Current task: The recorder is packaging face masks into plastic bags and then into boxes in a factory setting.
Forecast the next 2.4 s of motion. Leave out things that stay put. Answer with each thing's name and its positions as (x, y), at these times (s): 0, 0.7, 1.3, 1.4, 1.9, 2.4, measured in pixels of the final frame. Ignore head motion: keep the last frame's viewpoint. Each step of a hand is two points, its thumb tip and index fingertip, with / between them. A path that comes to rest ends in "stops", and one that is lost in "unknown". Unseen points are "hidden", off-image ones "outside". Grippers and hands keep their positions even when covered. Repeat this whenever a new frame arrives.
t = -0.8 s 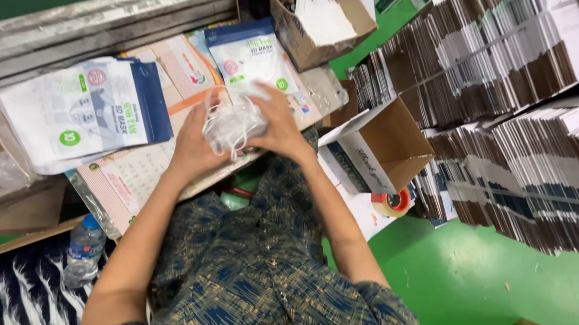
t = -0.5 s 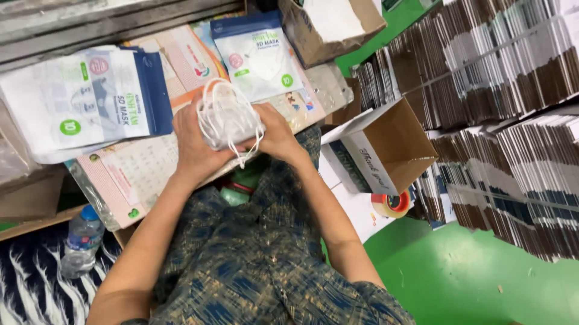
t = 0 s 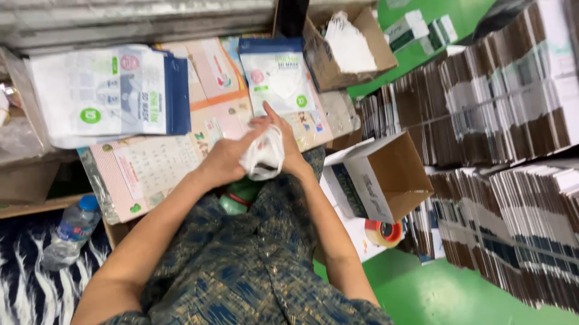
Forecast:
stack of white face masks: (263, 152) (264, 123) (242, 130) (251, 126) hidden hidden
plastic mask bag with blue zip top: (113, 93) (170, 104) (220, 107) (238, 136) (256, 139) (274, 140)
left hand: (255, 161)/(258, 114) (214, 116)/(211, 111) (245, 122)/(236, 77) (251, 123)/(252, 91) (267, 143)/(269, 116) (282, 137)/(275, 134)
right hand: (252, 150)/(262, 108) (256, 141)/(262, 128) (265, 135)/(268, 113) (268, 138)/(267, 122) (274, 146)/(271, 134) (289, 141)/(295, 133)

